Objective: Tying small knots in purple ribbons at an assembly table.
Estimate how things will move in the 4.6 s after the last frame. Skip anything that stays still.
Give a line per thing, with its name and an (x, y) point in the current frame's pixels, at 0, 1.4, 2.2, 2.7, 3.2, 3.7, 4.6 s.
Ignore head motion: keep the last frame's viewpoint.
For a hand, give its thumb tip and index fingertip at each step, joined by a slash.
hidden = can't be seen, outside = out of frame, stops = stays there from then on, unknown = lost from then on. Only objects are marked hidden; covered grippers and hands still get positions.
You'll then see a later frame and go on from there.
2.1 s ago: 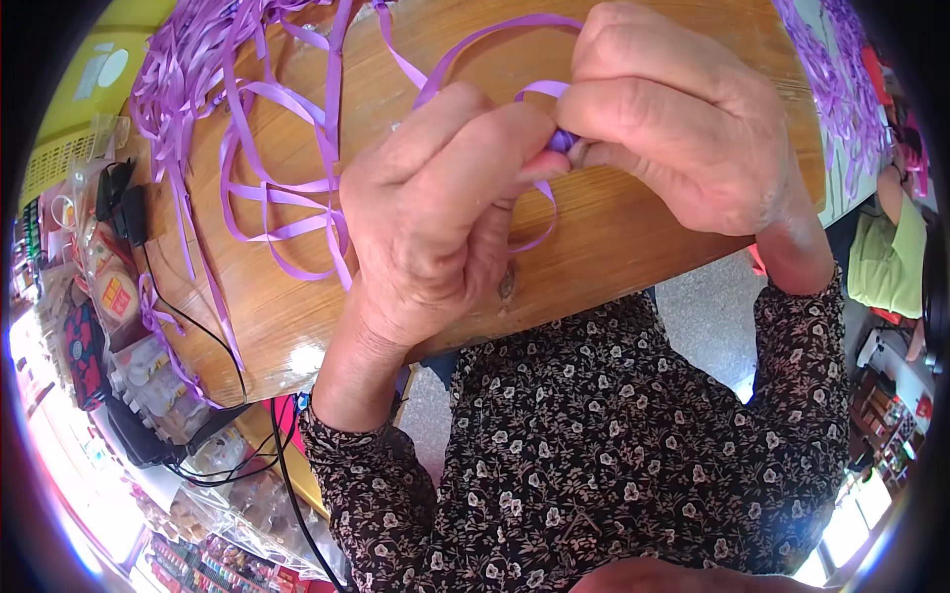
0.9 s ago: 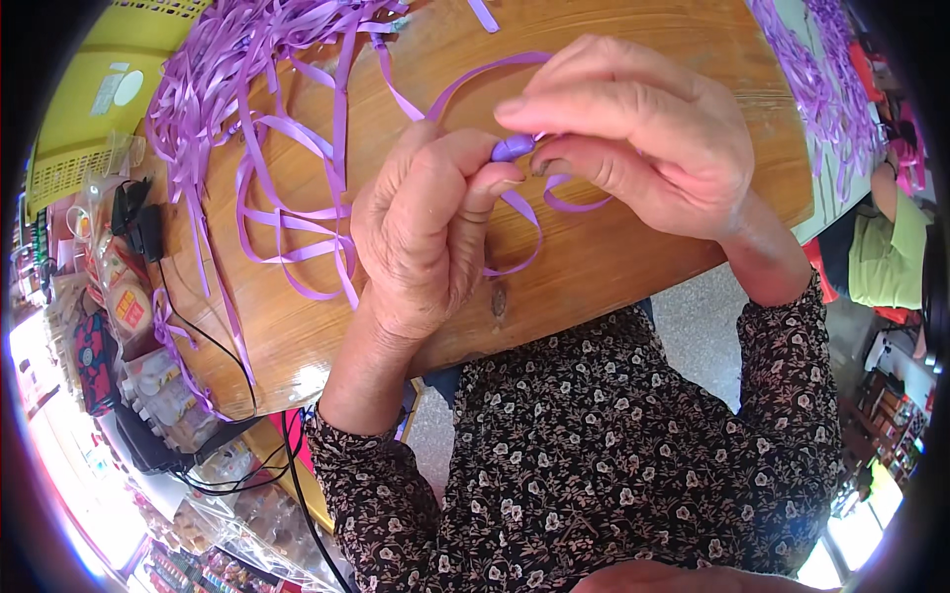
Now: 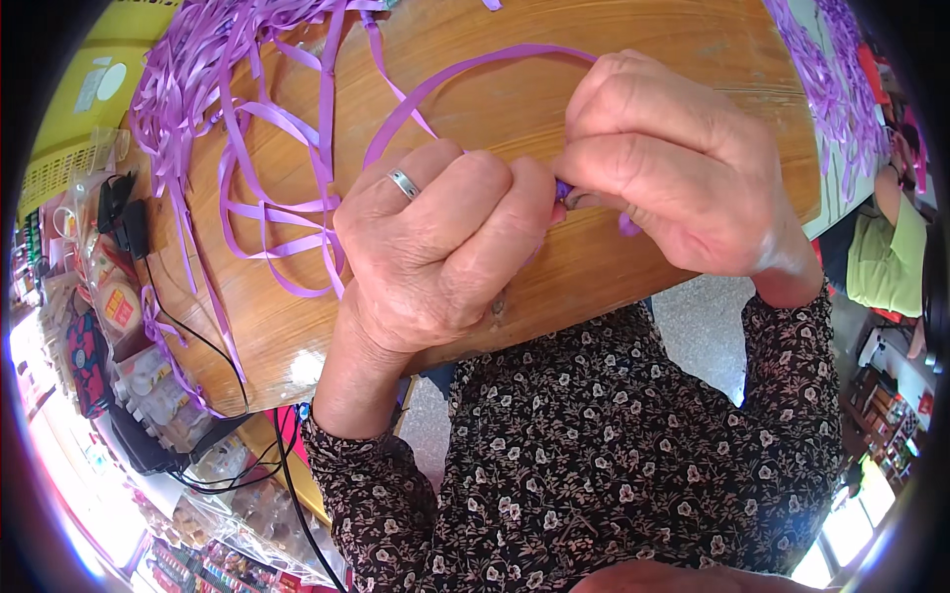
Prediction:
purple ribbon with bead: (563, 191) (527, 75) (832, 61) hidden hidden hidden hidden
purple ribbon with bead: hidden hidden hidden hidden hidden outside (446, 39)
left hand: (518, 216)/(526, 174) (434, 102)/(443, 93) (398, 113)/(395, 107) (348, 109)/(328, 107) (248, 84)/(269, 85) (307, 49)/(317, 59) (340, 69)/(222, 60)
right hand: (583, 206)/(583, 161) (569, 78)/(561, 66) (840, 39)/(841, 35) (537, 73)/(528, 57) outside outside (500, 12)/outside

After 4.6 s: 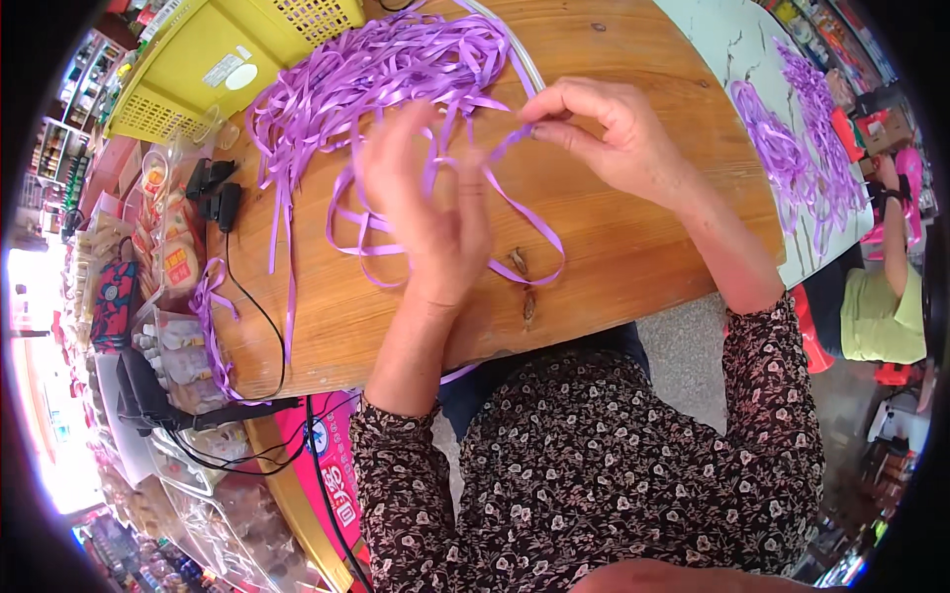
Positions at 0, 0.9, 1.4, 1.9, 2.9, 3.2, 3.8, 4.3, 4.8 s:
purple ribbon with bead: (512, 139) (521, 138) (524, 157) (548, 159) (564, 186) (555, 169) (548, 170) (570, 185) (541, 156)
left hand: (461, 141)/(408, 112) (481, 147)/(455, 92) (469, 152)/(462, 134) (526, 167)/(531, 166) (541, 174)/(542, 166) (539, 169)/(534, 166) (530, 174)/(527, 150) (539, 178)/(536, 166) (535, 176)/(531, 163)
right hand: (542, 127)/(526, 111) (587, 146)/(578, 137) (591, 152)/(585, 139) (579, 156)/(570, 141) (582, 188)/(569, 189) (569, 169)/(543, 147) (575, 179)/(558, 159) (593, 192)/(579, 192) (566, 180)/(541, 153)

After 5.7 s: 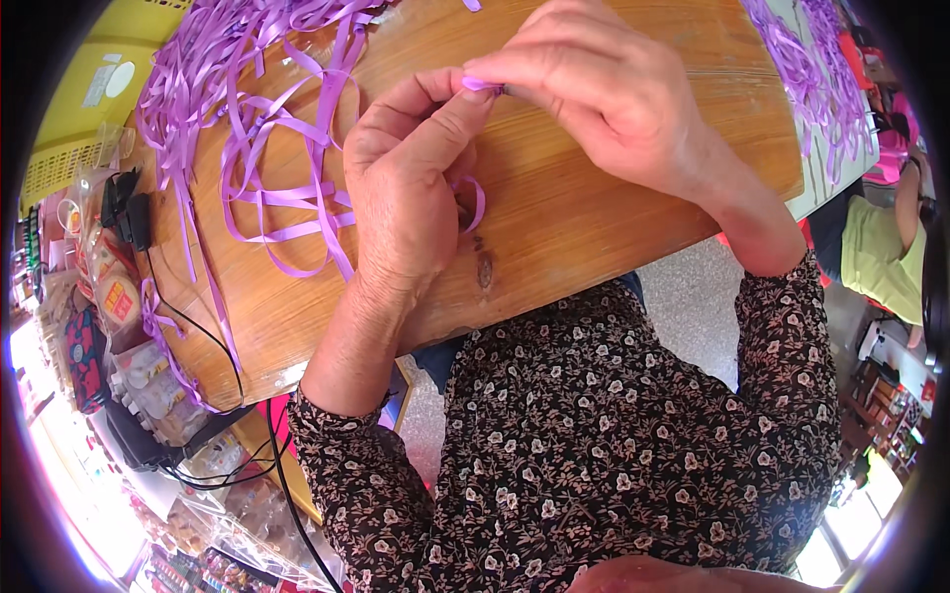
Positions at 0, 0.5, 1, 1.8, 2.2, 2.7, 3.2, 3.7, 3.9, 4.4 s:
purple ribbon with bead: (479, 85) (504, 96) (474, 83) (505, 87) (500, 83) (505, 84) (504, 84) (492, 80) (505, 96) (500, 90)
left hand: (475, 88)/(483, 83) (497, 100)/(504, 92) (477, 90)/(473, 83) (488, 108)/(503, 82) (476, 93)/(495, 73) (490, 95)/(494, 74) (492, 112)/(484, 80) (465, 103)/(470, 90) (483, 101)/(488, 85) (468, 98)/(464, 92)
right hand: (537, 91)/(495, 61) (530, 65)/(523, 55) (527, 95)/(526, 73) (532, 77)/(525, 75) (542, 88)/(537, 76) (550, 89)/(544, 83) (549, 95)/(546, 89) (551, 74)/(531, 1) (529, 74)/(497, 59) (552, 66)/(548, 64)

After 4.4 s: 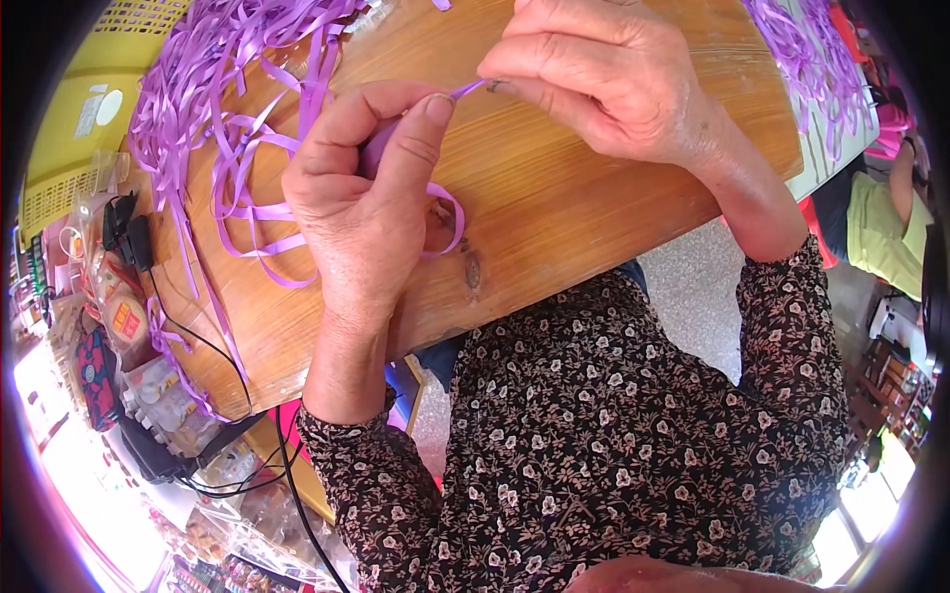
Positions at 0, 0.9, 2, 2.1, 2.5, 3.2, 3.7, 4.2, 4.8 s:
purple ribbon with bead: (465, 90) (431, 29) (379, 51) (364, 56) (500, 35) (397, 33) (510, 20) (515, 23) (495, 23)
left hand: (434, 102)/(430, 96) (383, 92)/(396, 90) (138, 146)/(151, 124) (156, 154)/(159, 143) (467, 51)/outside (284, 97)/(258, 78) (505, 23)/(506, 26) (507, 26)/(512, 12) (483, 24)/(487, 17)
right hand: (515, 60)/(508, 59) outside (586, 9)/outside (551, 13)/outside (495, 60)/outside (542, 16)/outside (540, 21)/outside (542, 26)/outside (543, 37)/(510, 10)

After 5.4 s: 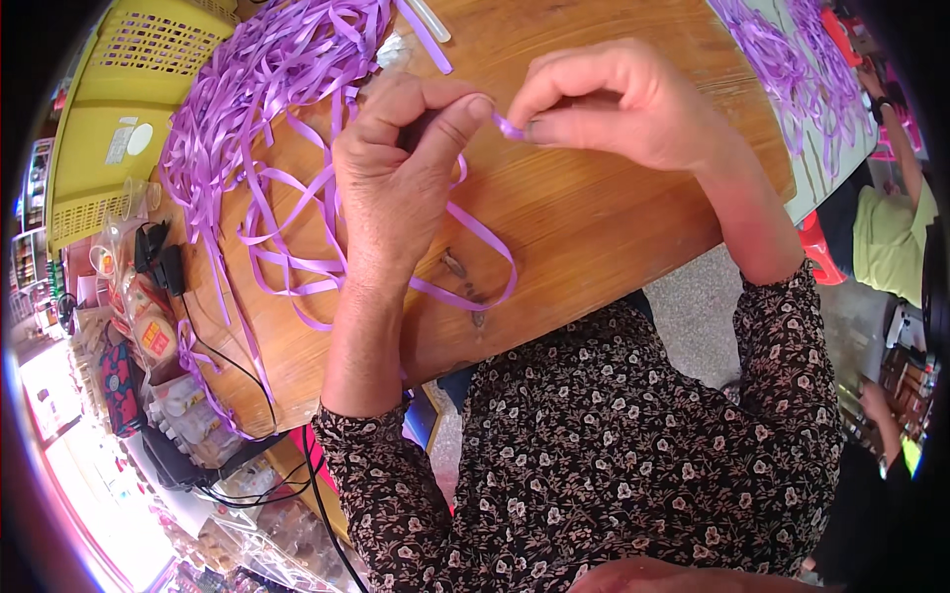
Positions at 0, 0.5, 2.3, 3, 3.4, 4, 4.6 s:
purple ribbon with bead: (508, 127) (500, 63) (500, 124) (504, 108) (513, 96) (491, 100) (499, 107)
left hand: (480, 98)/(477, 96) (487, 93)/(485, 75) (499, 117)/(499, 112) (504, 112)/(503, 110) (508, 113)/(503, 99) (476, 111)/(484, 96) (484, 114)/(489, 95)
right hand: (538, 141)/(511, 126) (553, 82)/(503, 49) (545, 97)/(515, 87) (535, 117)/(530, 97) (540, 88)/(529, 95) (540, 101)/(532, 75) (528, 97)/(522, 91)

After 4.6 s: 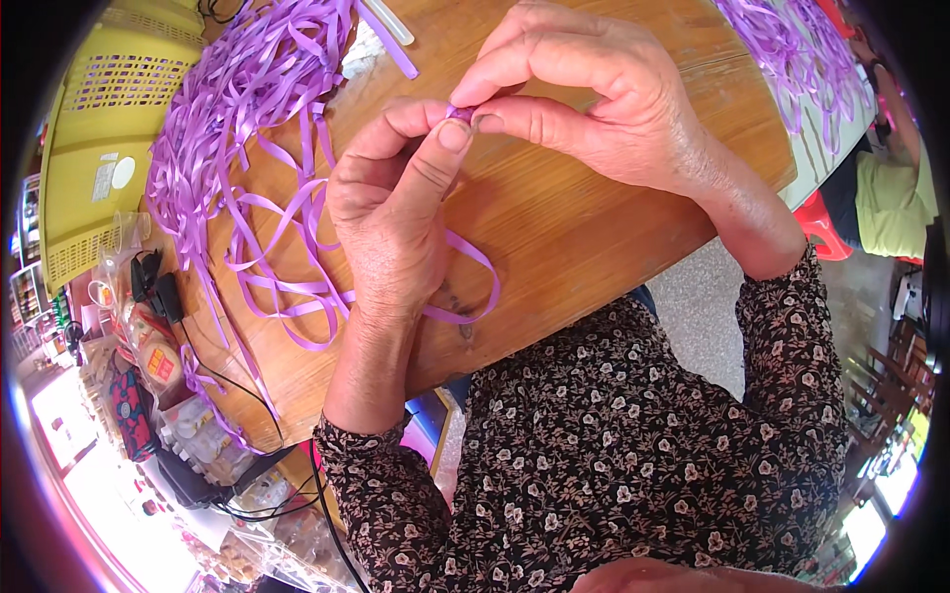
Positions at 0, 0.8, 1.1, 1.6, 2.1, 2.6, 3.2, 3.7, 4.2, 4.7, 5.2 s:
purple ribbon with bead: (460, 114) (469, 110) (480, 109) (461, 112) (454, 103) (456, 110) (450, 60) (410, 112) (454, 142) (405, 86) (412, 69)
left hand: (446, 123)/(451, 101) (469, 133)/(461, 109) (468, 123)/(468, 103) (437, 117)/(453, 96) (424, 115)/(433, 111) (431, 121)/(439, 110) (430, 110)/(425, 100) (407, 140)/(414, 118) (428, 176)/(422, 168) (237, 275)/(232, 268) (204, 305)/(203, 287)
right hand: (491, 100)/(481, 96) (499, 122)/(491, 98) (507, 103)/(508, 94) (508, 99)/(464, 61) (520, 100)/(506, 80) (506, 95)/(474, 47) outside (481, 72)/(417, 14) (508, 131)/(476, 109) outside outside

